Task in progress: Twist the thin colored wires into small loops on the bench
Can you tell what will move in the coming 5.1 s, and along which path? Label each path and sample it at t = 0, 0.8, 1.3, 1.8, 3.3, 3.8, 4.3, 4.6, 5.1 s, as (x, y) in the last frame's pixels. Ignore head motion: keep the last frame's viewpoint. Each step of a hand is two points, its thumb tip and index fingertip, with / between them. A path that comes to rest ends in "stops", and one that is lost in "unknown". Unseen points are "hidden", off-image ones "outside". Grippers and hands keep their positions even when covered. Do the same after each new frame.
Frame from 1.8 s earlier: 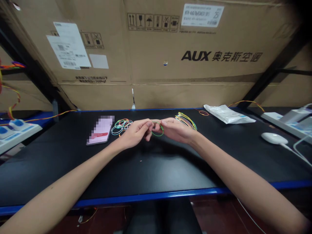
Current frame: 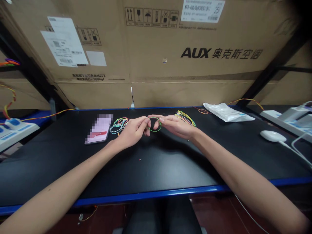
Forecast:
green wire loop: (155, 124) (156, 128) (152, 123) (153, 128) (159, 119) (154, 127) stops
left hand: (150, 120)/(149, 129) (154, 128)/(155, 134) (150, 122)/(152, 127) (151, 121)/(151, 131) (152, 119)/(157, 124) (153, 121)/(155, 128) (159, 126)/(159, 137) (155, 127)/(155, 137) (158, 124)/(155, 133)
right hand: (160, 120)/(155, 130) (157, 124)/(156, 132) (158, 118)/(153, 123) (156, 126)/(154, 136) (159, 114)/(156, 118) (158, 121)/(152, 122) (159, 123)/(155, 126) (160, 125)/(159, 132) (159, 123)/(153, 125)

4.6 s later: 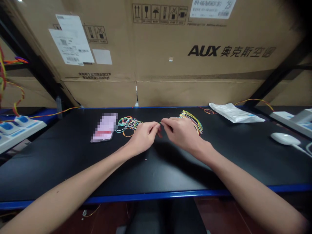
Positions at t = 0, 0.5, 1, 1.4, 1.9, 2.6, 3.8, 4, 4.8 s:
green wire loop: (160, 127) (162, 127) (165, 128) (165, 128) (189, 110) (217, 114) stops
yellow-green wire loop: hidden hidden hidden hidden hidden (140, 126) (156, 125) (158, 120) (165, 126)
left hand: (161, 127)/(161, 137) (165, 124)/(162, 133) (162, 124)/(161, 133) (160, 122)/(161, 130) (156, 123)/(156, 123) (139, 119)/(138, 119) (156, 131)/(160, 119) (155, 124)/(155, 117) (164, 133)/(166, 132)
right hand: (167, 124)/(165, 132) (165, 122)/(159, 124) (166, 125)/(166, 133) (165, 124)/(162, 129) (192, 107)/(189, 109) (157, 137)/(154, 129) (161, 122)/(159, 124) (163, 121)/(160, 123) (164, 124)/(158, 124)

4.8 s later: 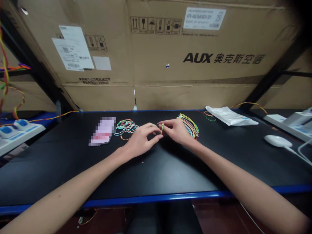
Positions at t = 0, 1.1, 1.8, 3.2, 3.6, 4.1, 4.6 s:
left hand: (161, 136)/(162, 135) (156, 129)/(156, 133) (154, 128)/(154, 131) (160, 140)/(155, 129) (156, 136)/(157, 123) (159, 139)/(156, 129) (158, 139)/(158, 128)
right hand: (161, 127)/(155, 127) (161, 127)/(160, 133) (161, 128)/(159, 129) (159, 128)/(156, 131) (161, 124)/(157, 128) (160, 129)/(157, 132) (161, 129)/(160, 134)

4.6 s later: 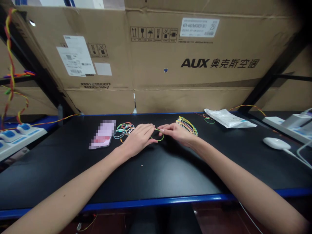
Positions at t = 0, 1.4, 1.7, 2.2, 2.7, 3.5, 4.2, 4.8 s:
right hand: (160, 132)/(159, 137) (160, 135)/(159, 139) (160, 131)/(159, 136) (159, 131)/(157, 134) (162, 130)/(157, 129) (161, 132)/(162, 136) (160, 129)/(160, 132) (161, 132)/(159, 136)

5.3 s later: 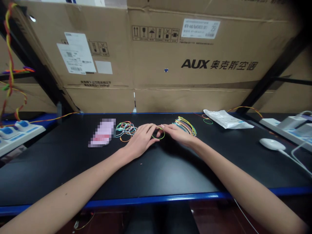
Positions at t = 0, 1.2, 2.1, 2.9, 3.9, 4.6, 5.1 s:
right hand: (160, 126)/(158, 136) (160, 126)/(159, 139) (159, 128)/(161, 137) (159, 129)/(160, 137) (161, 132)/(160, 137) (161, 124)/(160, 137) (157, 132)/(159, 140)

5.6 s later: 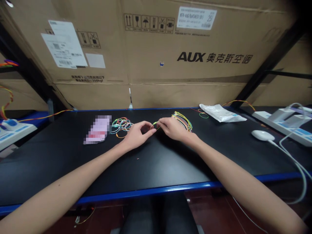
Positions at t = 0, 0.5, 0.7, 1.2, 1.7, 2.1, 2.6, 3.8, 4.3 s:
yellow-green wire loop: (155, 125) (153, 133) (155, 132) stops
left hand: (156, 130)/(153, 129) (156, 128)/(156, 134) (156, 128)/(156, 133) (155, 127)/(159, 131) (156, 128)/(158, 134) (155, 127)/(158, 130) (156, 131)/(158, 133) (154, 128)/(158, 130) (156, 131)/(158, 133)

